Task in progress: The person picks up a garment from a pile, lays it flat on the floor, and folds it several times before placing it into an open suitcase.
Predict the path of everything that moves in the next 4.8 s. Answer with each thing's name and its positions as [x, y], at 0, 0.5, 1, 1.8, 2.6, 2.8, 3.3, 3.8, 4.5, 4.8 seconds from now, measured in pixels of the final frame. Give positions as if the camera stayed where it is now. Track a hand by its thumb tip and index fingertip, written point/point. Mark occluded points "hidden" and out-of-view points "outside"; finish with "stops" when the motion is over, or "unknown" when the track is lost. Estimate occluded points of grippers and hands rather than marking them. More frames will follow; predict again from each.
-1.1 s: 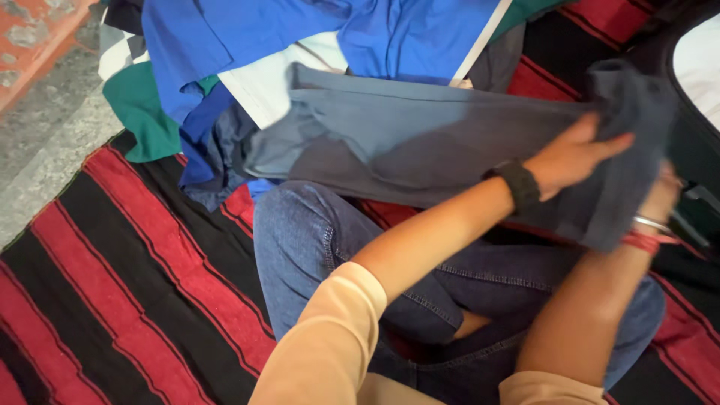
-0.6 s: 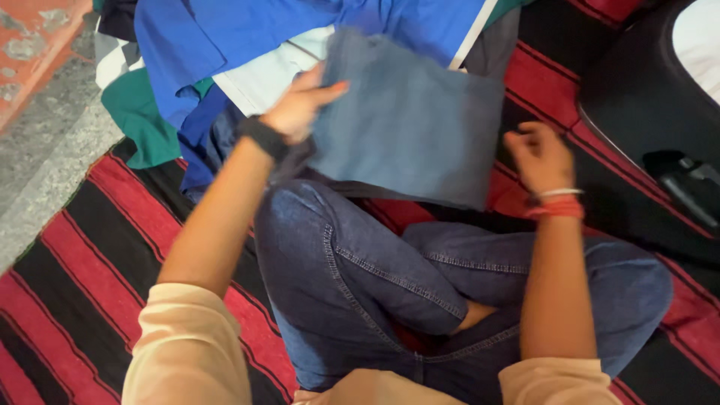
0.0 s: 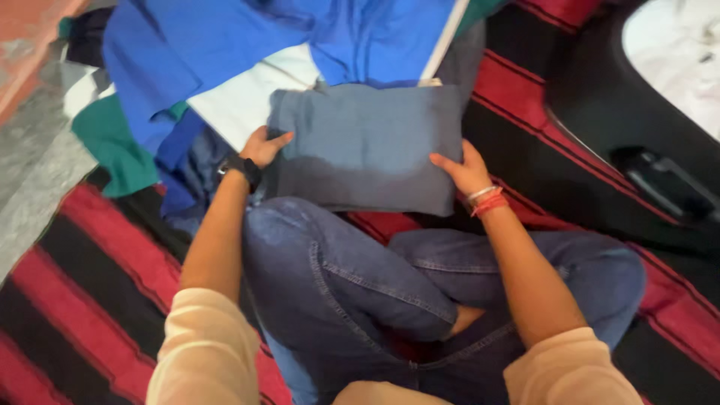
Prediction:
gray-blue T-shirt: [364, 146] [497, 148] [469, 144] [432, 141] [426, 138] [426, 141] [456, 106] [423, 150] [426, 156] [418, 158]
left hand: [291, 136]/[282, 133] [444, 168]/[451, 122] [438, 183]/[441, 156] [411, 134]/[396, 125] [400, 197]/[416, 122] [401, 201]/[412, 123] [370, 80]/[420, 90] [382, 107]/[354, 108] [384, 118]/[361, 119] [379, 121]/[354, 142]
right hand: [433, 155]/[438, 140] [571, 141]/[590, 129] [523, 132]/[550, 119] [459, 159]/[467, 132] [439, 161]/[483, 134] [444, 161]/[453, 150] [476, 177]/[483, 132] [459, 167]/[475, 138] [463, 181]/[486, 168] [451, 168]/[488, 162]

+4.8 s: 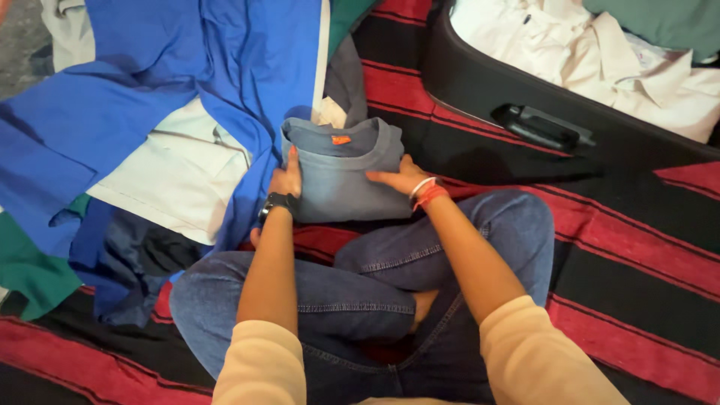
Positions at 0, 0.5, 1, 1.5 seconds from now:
gray-blue T-shirt: [343, 172] [345, 167] [403, 95] [573, 11]
left hand: [293, 149]/[280, 175] [294, 143]/[293, 158] [326, 67]/[320, 69] outside
right hand: [374, 173]/[408, 156] [389, 141]/[379, 147] [453, 105]/[457, 83] outside

